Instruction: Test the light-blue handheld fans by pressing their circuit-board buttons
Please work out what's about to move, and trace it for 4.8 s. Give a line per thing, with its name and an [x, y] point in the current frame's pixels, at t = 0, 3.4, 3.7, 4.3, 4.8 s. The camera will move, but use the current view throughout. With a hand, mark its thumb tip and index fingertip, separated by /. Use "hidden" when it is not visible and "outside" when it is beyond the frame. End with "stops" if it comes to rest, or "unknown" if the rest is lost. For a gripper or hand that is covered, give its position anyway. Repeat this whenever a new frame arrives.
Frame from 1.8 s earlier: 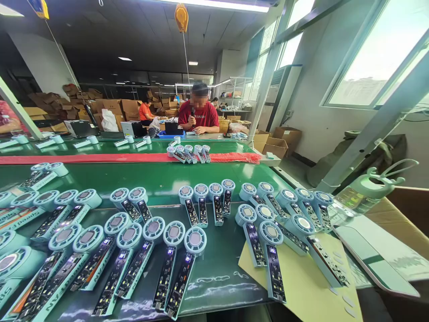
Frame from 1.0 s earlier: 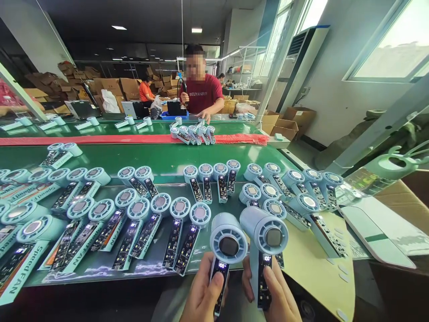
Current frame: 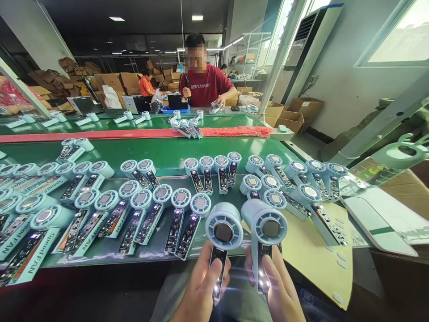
light-blue handheld fan: [221, 245] [152, 160] [177, 180] [220, 214] [221, 215]
light-blue handheld fan: [266, 244] [164, 171] [189, 192] [239, 231] [239, 231]
left hand: [218, 256]/[226, 253] [145, 183]/[149, 170] unknown

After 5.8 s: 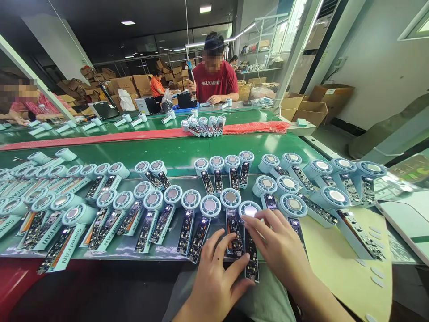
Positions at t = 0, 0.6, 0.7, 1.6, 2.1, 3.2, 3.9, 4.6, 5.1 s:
light-blue handheld fan: [250, 235] [248, 242] [248, 242] [251, 234] [250, 234] [252, 230] [253, 223] [255, 215] [255, 215]
left hand: [250, 278]/[248, 258] [227, 259]/[235, 245] [226, 257]/[233, 243] [232, 252]/[236, 238] [233, 253]/[238, 237] [229, 254]/[237, 232] [230, 255]/[239, 233] [225, 263]/[233, 246] [180, 265]/[183, 251]
right hand: [248, 224]/[242, 217] [235, 213]/[233, 214] [234, 213]/[232, 215] [258, 272]/[252, 252] [255, 276]/[249, 249] [258, 265]/[252, 236] [258, 252]/[254, 228] [261, 266]/[255, 241] [248, 248]/[246, 230]

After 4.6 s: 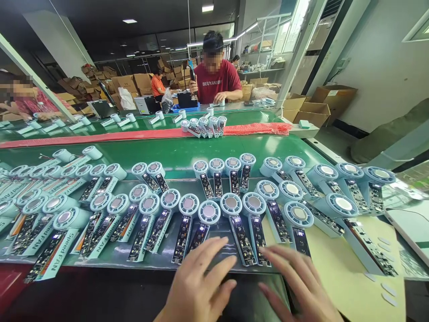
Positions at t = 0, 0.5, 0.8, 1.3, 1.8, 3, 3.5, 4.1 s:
left hand: [224, 277]/[233, 259] [176, 276]/[180, 261] [176, 275]/[179, 258] unknown
right hand: [263, 281]/[257, 253] [249, 259]/[247, 239] [242, 260]/[241, 239] [306, 263]/[303, 246] [398, 315]/[380, 288] outside [286, 245]/[285, 249] [245, 220]/[246, 220]

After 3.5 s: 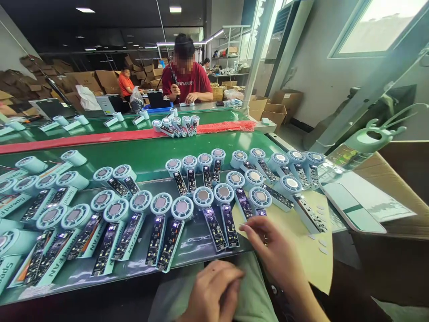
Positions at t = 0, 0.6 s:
left hand: [237, 284]/[248, 273] [217, 250]/[215, 232]
right hand: [248, 226]/[248, 230] [217, 212]/[217, 212]

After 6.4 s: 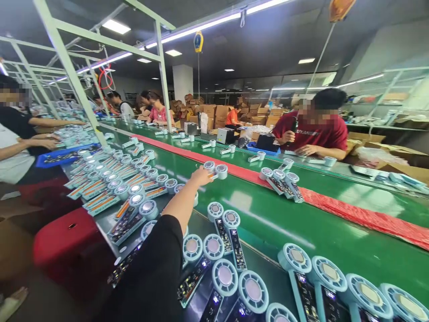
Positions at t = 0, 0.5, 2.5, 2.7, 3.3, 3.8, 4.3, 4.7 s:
light-blue handheld fan: [202, 171] [93, 165] hidden outside outside outside outside outside
light-blue handheld fan: [215, 174] [126, 166] hidden hidden hidden outside outside outside
left hand: [213, 178]/[210, 173] [118, 182]/[116, 171] unknown

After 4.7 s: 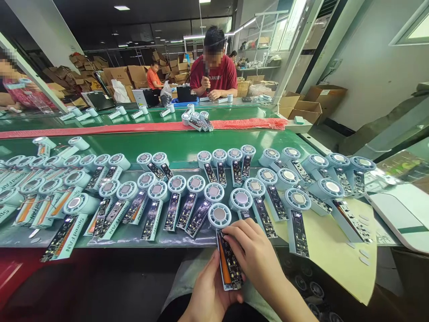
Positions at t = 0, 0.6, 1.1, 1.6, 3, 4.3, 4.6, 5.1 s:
light-blue handheld fan: [225, 240] [223, 240] [221, 242] [223, 245] [228, 245] [182, 201] [172, 155] [169, 159]
light-blue handheld fan: [245, 214] [245, 214] [247, 219] [246, 219] [248, 221] hidden [185, 155] [185, 162]
left hand: [219, 250]/[230, 253] [228, 255]/[230, 253] [225, 248]/[227, 252] [223, 247]/[228, 254] [228, 244]/[233, 256] [185, 218]/[189, 209] [178, 154]/[177, 156] [182, 168]/[179, 166]
right hand: [228, 234]/[222, 233] [233, 239]/[224, 233] [250, 249]/[252, 231] [251, 247]/[252, 228] [254, 244]/[252, 227] unknown

